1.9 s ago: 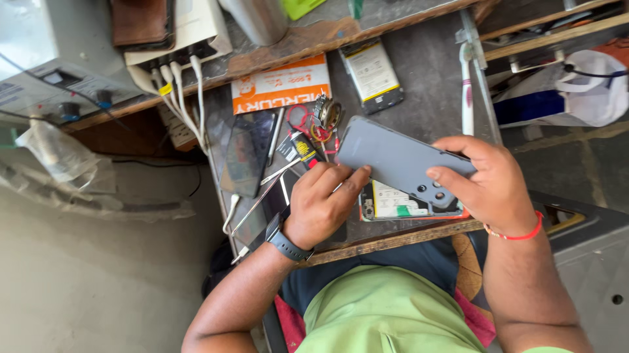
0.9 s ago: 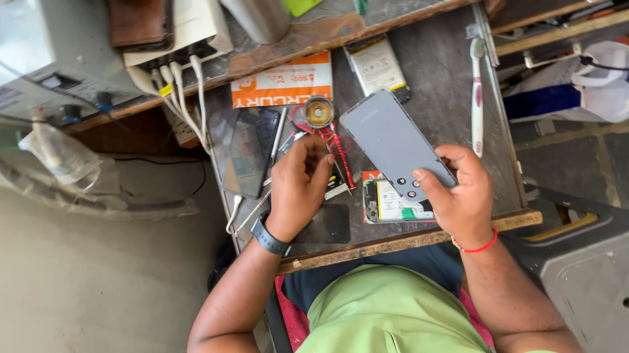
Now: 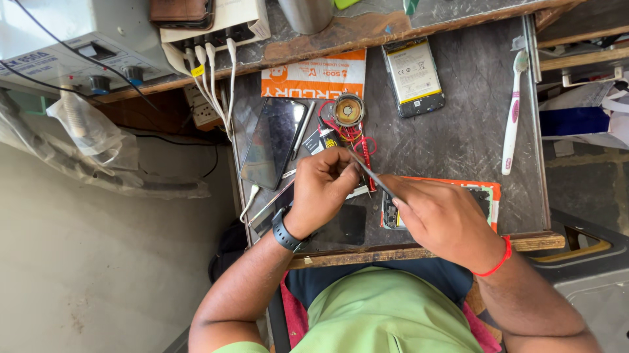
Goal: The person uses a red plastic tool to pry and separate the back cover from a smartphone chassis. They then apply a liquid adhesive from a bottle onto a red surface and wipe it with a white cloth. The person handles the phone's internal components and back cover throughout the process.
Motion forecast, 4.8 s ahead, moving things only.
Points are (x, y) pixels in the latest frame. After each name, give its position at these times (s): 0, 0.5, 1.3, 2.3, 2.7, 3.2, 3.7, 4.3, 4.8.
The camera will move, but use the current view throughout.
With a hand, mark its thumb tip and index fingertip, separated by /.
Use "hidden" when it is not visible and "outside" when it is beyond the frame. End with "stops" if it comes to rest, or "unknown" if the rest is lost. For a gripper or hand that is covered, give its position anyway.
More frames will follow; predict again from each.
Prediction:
phone back cover, grey inside and mint green outside: (379, 182) (408, 178) (389, 185) (377, 184) (394, 195) (439, 158) (394, 152) (395, 154) (376, 166)
left hand: (354, 166)/(359, 170) (325, 163)/(329, 168) (360, 169)/(363, 169) (352, 166)/(349, 169) (340, 167)/(339, 171) (379, 185)/(374, 182) (369, 176)/(365, 172) (370, 174)/(368, 169) (366, 175)/(359, 175)
right hand: (398, 202)/(381, 177) (420, 191)/(418, 185) (394, 201)/(395, 196) (385, 196)/(379, 180) (398, 195)/(396, 186) (430, 165)/(427, 160) (387, 192)/(389, 186) stops

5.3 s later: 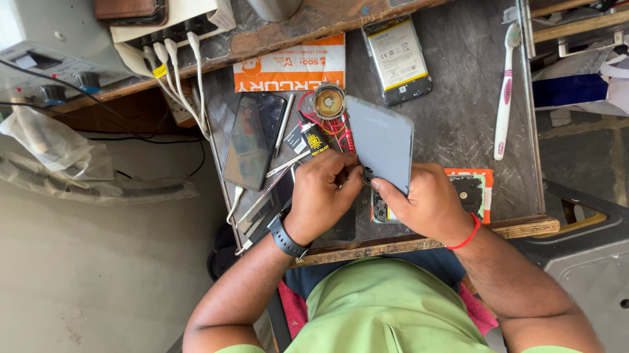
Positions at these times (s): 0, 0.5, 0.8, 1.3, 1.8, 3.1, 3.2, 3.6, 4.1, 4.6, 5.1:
phone back cover, grey inside and mint green outside: (380, 144) (365, 155) (363, 161) (373, 156) (410, 133) (396, 139) (391, 142) (355, 167) (380, 144) (397, 132) (391, 139)
left hand: (359, 170)/(355, 161) (351, 168)/(345, 172) (351, 175)/(344, 176) (343, 177)/(346, 179) (345, 165)/(335, 178) (354, 167)/(351, 158) (357, 166)/(355, 160) (351, 164)/(341, 169) (349, 171)/(348, 171) (363, 194)/(363, 192) (360, 164)/(356, 158)
right hand: (376, 184)/(379, 179) (369, 185)/(377, 184) (376, 178)/(382, 180) (381, 174)/(383, 172) (394, 172)/(389, 166) (387, 177)/(387, 175) (383, 179)/(385, 178) (374, 184)/(368, 172) (379, 179)/(382, 182) (387, 167)/(389, 169) (384, 172)/(386, 174)

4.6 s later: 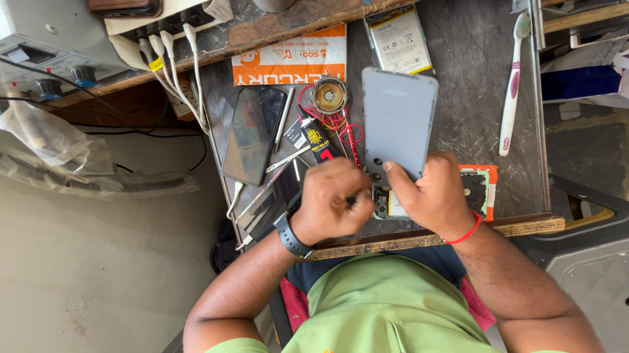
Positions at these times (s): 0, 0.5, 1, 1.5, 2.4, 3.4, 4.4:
phone back cover, grey inside and mint green outside: (398, 127) (392, 134) (380, 138) (427, 118) (398, 135) (379, 151) (432, 115)
left hand: (363, 191)/(363, 189) (360, 160)/(356, 154) (356, 167)/(353, 166) (358, 163)/(355, 171) (358, 170)/(355, 170) (358, 169)/(352, 170) (360, 166)/(358, 159)
right hand: (387, 163)/(390, 165) (385, 169)/(387, 170) (380, 170)/(384, 172) (400, 157)/(399, 159) (387, 166)/(389, 168) (377, 171)/(380, 167) (403, 153)/(391, 161)

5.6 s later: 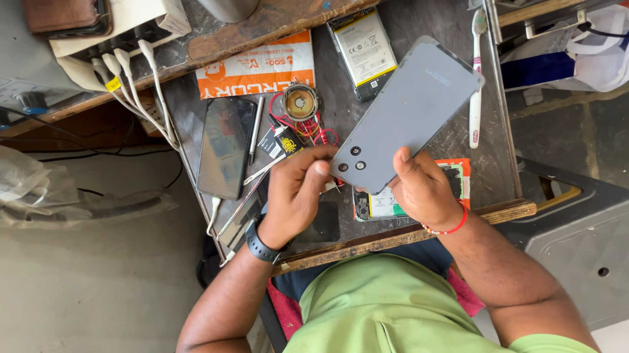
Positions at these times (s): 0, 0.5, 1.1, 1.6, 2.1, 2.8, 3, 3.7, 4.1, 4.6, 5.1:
phone back cover, grey inside and mint green outside: (407, 116) (392, 124) (383, 129) (387, 134) (383, 135) (388, 135) (384, 143) (380, 140) (385, 146) (389, 133) (378, 145)
left hand: (328, 160)/(338, 151) (327, 162)/(321, 164) (354, 192)/(360, 167) (352, 186)/(351, 174) (354, 185)/(349, 172) (347, 188)/(352, 172) (346, 182)/(347, 167) (347, 184)/(344, 177) (349, 186)/(341, 179) (356, 179)/(349, 170) (350, 180)/(346, 172)
right hand: (404, 153)/(376, 149) (399, 148)/(379, 156) (387, 157)/(371, 162) (380, 159)/(363, 155) (376, 160)/(362, 157) (380, 157)/(365, 153) (375, 161)/(365, 165) (370, 166)/(368, 173) (375, 159)/(372, 159) (380, 156)/(371, 160) (369, 163)/(364, 162)

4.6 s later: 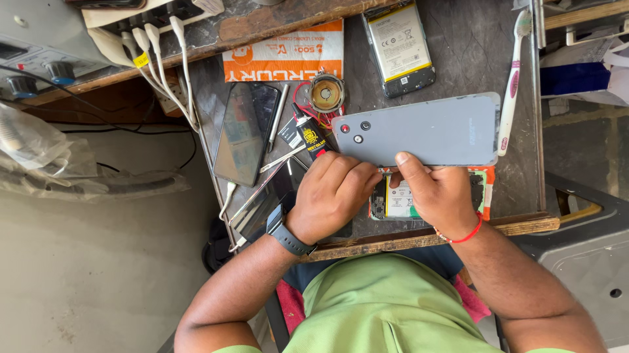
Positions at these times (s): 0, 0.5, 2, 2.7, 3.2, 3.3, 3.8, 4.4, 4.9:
phone back cover, grey inside and mint green outside: (416, 132) (402, 144) (378, 191) (376, 193) (380, 191) (377, 192) (380, 191) (389, 182) (381, 191)
left hand: (377, 177)/(371, 167) (370, 177)/(367, 169) (350, 173)/(347, 164) (349, 174)/(345, 171) (353, 175)/(351, 166) (353, 172)/(350, 165) (349, 173)/(337, 185) (336, 182)/(334, 182) (361, 176)/(355, 165)
right hand: (403, 156)/(393, 159) (390, 162)/(385, 161) (372, 188)/(375, 180) (369, 190)/(365, 170) (374, 185)/(379, 180) (373, 187)/(371, 172) (373, 180)/(370, 173) (391, 164)/(392, 167) (379, 181)/(378, 177)

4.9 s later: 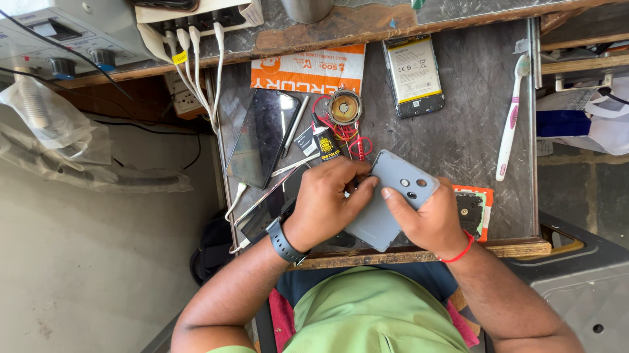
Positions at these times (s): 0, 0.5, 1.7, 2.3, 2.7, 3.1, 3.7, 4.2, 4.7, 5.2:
phone back cover, grey inside and mint green outside: (389, 200) (387, 202) (394, 204) (382, 212) (406, 195) (412, 198) (450, 211) (447, 217) (445, 215) (438, 209)
left hand: (373, 183)/(367, 172) (364, 177)/(355, 180) (368, 180)/(364, 169) (352, 182)/(347, 182) (342, 158)/(328, 171) (371, 205)/(394, 181) (430, 236)/(441, 191) (429, 244)/(446, 202) (426, 242)/(441, 200) (413, 235)/(432, 197)
right hand: (388, 191)/(386, 187) (383, 192)/(380, 186) (393, 192)/(387, 183) (377, 201)/(376, 193) (404, 184)/(400, 176) (419, 209)/(403, 198) (538, 216)/(536, 184) (539, 214)/(537, 190) (528, 213)/(528, 190) (517, 211)/(523, 187)

